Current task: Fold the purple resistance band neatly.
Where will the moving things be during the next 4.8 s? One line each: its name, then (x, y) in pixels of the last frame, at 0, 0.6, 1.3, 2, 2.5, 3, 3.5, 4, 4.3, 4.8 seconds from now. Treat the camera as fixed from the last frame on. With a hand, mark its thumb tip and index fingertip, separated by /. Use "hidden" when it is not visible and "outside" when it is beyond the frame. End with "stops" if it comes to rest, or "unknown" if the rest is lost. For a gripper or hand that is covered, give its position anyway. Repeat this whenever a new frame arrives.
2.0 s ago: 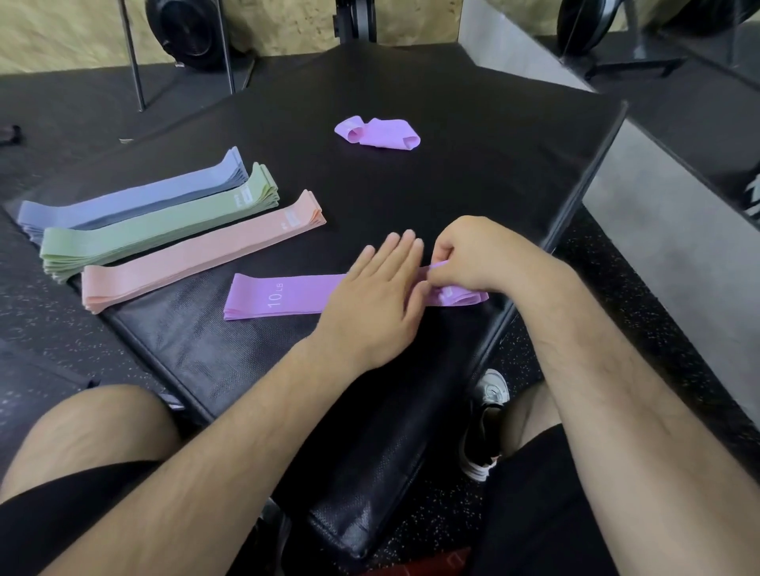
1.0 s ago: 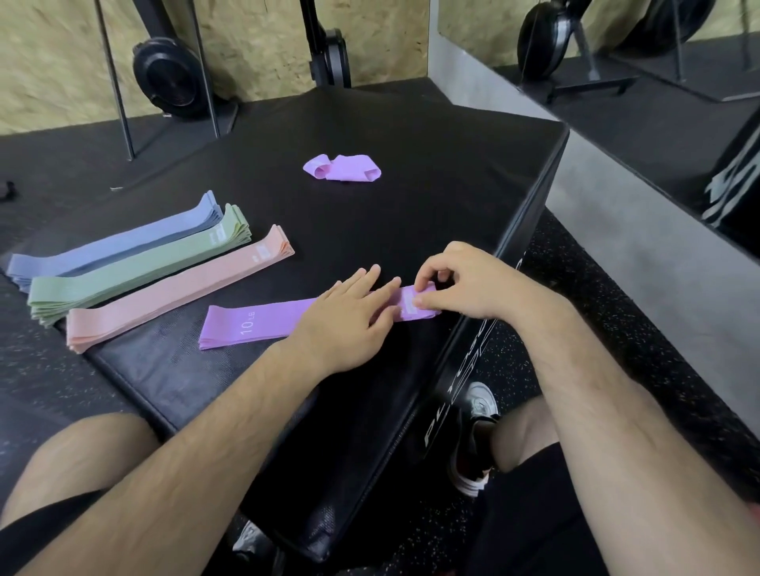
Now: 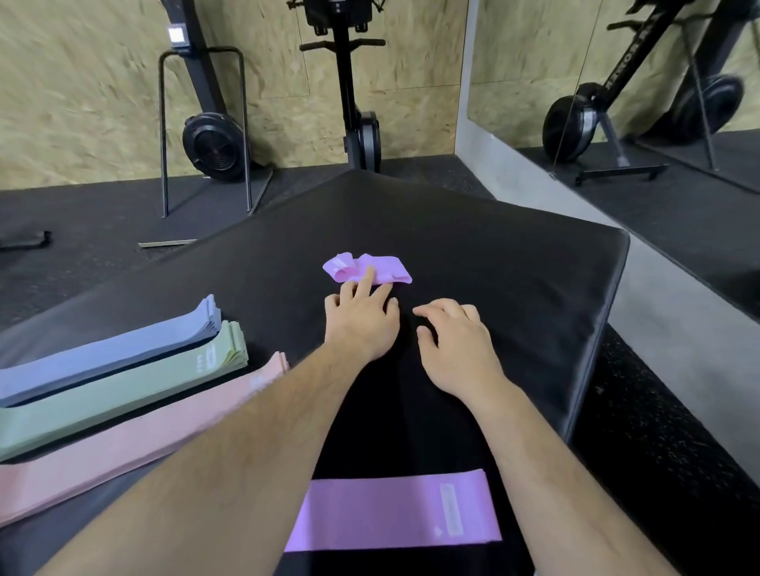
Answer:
purple resistance band: (367, 268) (369, 312) (376, 521) outside outside outside outside outside outside outside
left hand: (386, 299)/(391, 287) (367, 356)/(382, 342) outside outside outside outside/(241, 575) outside/(224, 568) outside outside outside
right hand: (424, 326)/(416, 307) (438, 350)/(425, 316) outside/(365, 550) outside outside outside outside/(317, 550) outside/(334, 564) outside outside

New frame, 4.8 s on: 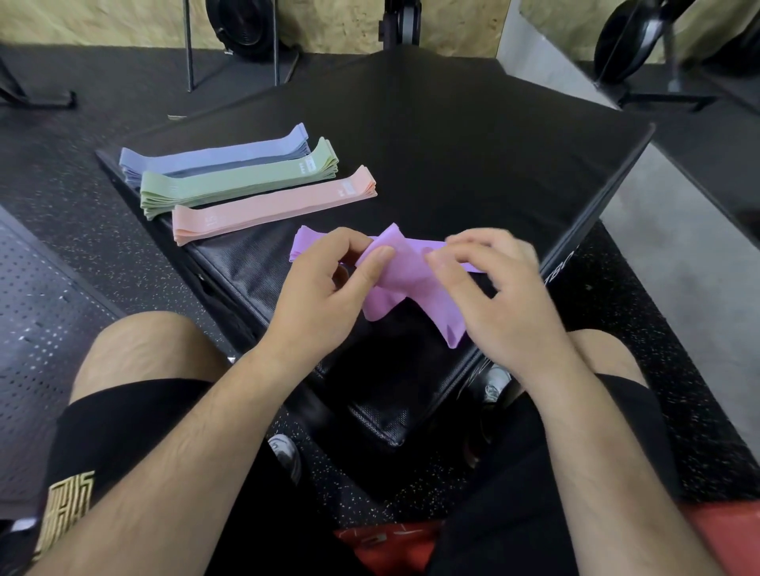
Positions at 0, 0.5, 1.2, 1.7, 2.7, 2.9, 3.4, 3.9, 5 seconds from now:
purple resistance band: (407, 277) (404, 279) (397, 291) (371, 287) (370, 234) (376, 230) (403, 226) (392, 236) (385, 242)
left hand: (385, 248)/(385, 265) (398, 265)/(397, 247) (391, 262)/(398, 244) (354, 245)/(357, 233) (342, 156)/(345, 134) (335, 156)/(331, 134) (317, 180)/(327, 163) (315, 207)/(321, 203) (347, 228)/(356, 210)
right hand: (434, 265)/(427, 270) (421, 262)/(421, 263) (410, 274)/(414, 266) (394, 274)/(378, 260) (375, 222)/(383, 218) (373, 219)/(399, 212) (391, 223)/(426, 227) (391, 220)/(414, 233) (380, 244)/(383, 233)

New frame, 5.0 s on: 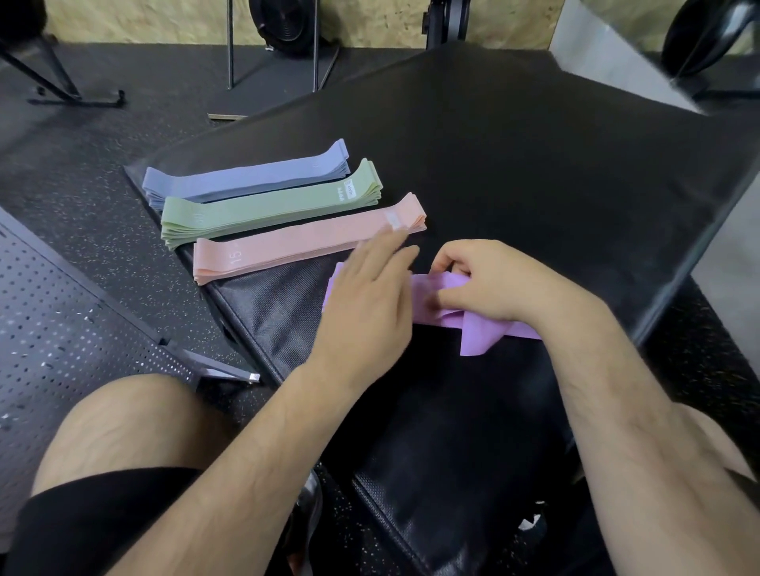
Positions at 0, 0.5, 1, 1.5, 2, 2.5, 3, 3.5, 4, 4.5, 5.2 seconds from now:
purple resistance band: (437, 297) (454, 296) (460, 292) (469, 268) (466, 294) (461, 299) (458, 304) (472, 304) hidden hidden hidden
stack of purple resistance bands: (433, 321) (433, 321) (433, 321) (433, 321) (433, 321) (433, 321) (433, 321) (489, 325) (474, 316) (474, 313) (474, 309)
left hand: (393, 281)/(403, 255) (413, 291)/(405, 258) (415, 290)/(405, 256) (414, 291)/(405, 258) (411, 289)/(404, 255) (411, 289)/(403, 256) (402, 295)/(408, 278) (463, 323)/(463, 282) (455, 323)/(454, 277) (442, 307)/(461, 280) (473, 335)/(457, 292)
right hand: (431, 299)/(435, 284) (484, 294)/(485, 285) (489, 311)/(493, 269) (543, 274)/(508, 223) (555, 320)/(548, 262) (589, 307)/(571, 274) (584, 308)/(562, 306) (491, 321)/(489, 271) (483, 312)/(474, 276) (471, 311)/(486, 296) (484, 308)/(481, 299)

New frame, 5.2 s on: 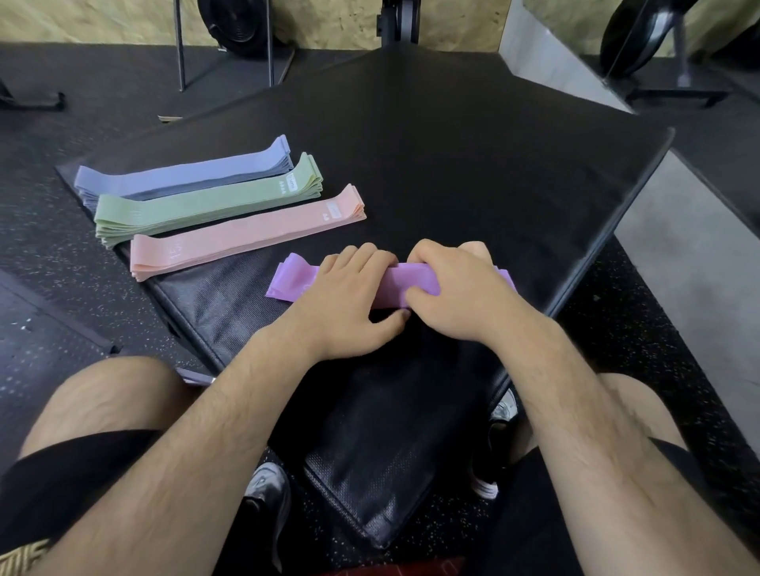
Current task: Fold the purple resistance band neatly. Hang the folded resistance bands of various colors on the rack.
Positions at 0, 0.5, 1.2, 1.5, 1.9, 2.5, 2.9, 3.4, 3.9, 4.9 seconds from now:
stack of purple resistance bands: (398, 284) (358, 264) outside outside outside outside outside outside stops
stack of pink resistance bands: (248, 234) (248, 234) (248, 234) (248, 234) (248, 234) (248, 234) (248, 234) (248, 234) (194, 224) (242, 220)
left hand: (406, 312)/(393, 273) (340, 284)/(342, 243) outside outside outside outside outside outside (214, 270)/(202, 226) (256, 242)/(242, 217)
right hand: (415, 286)/(412, 278) (383, 279)/(364, 243) outside outside outside outside outside outside (232, 236)/(230, 221) (273, 222)/(265, 213)

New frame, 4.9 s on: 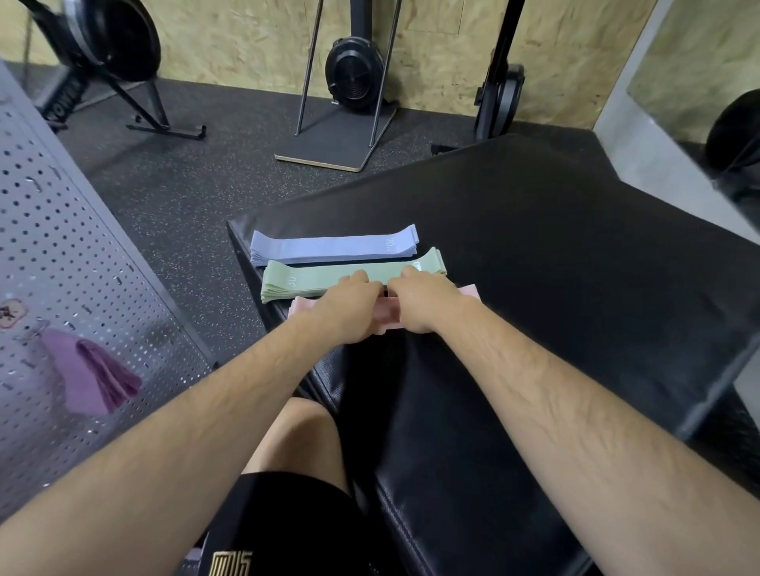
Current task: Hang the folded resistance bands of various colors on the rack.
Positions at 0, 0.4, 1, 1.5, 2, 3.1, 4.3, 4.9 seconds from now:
stack of pink resistance bands: (386, 312) (388, 313) (363, 287) (246, 237) (81, 129) (46, 169) (24, 153) (24, 153)
left hand: (383, 323)/(374, 297) (392, 316)/(377, 306) (356, 289)/(350, 263) (227, 250)/(216, 187) (37, 60)/(1, 44) (28, 130)/outside (353, 287)/(346, 270) (346, 281)/(341, 264)
right hand: (402, 310)/(394, 298) (411, 309)/(399, 301) (378, 289)/(370, 267) (251, 222)/(247, 199) (106, 83)/(86, 84) (53, 150)/(44, 116) (359, 277)/(358, 270) (364, 286)/(367, 268)

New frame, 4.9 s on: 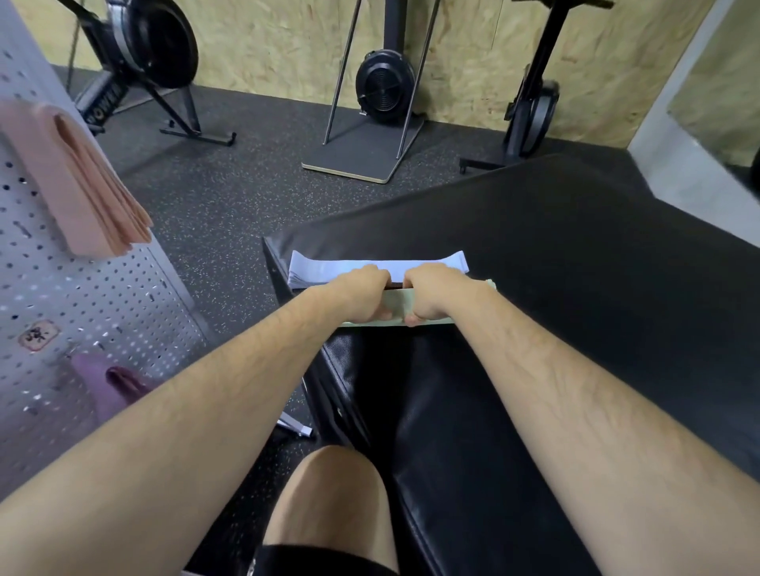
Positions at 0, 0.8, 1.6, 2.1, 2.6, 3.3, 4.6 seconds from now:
stack of green resistance bands: (395, 306) (405, 317) (286, 318) outside outside outside hidden
left hand: (389, 311)/(383, 290) (379, 322)/(386, 304) (296, 326)/(275, 267) outside outside outside (371, 273)/(370, 265)
right hand: (410, 318)/(412, 297) (430, 315)/(417, 305) (313, 311)/(296, 270) outside outside outside (392, 273)/(390, 255)

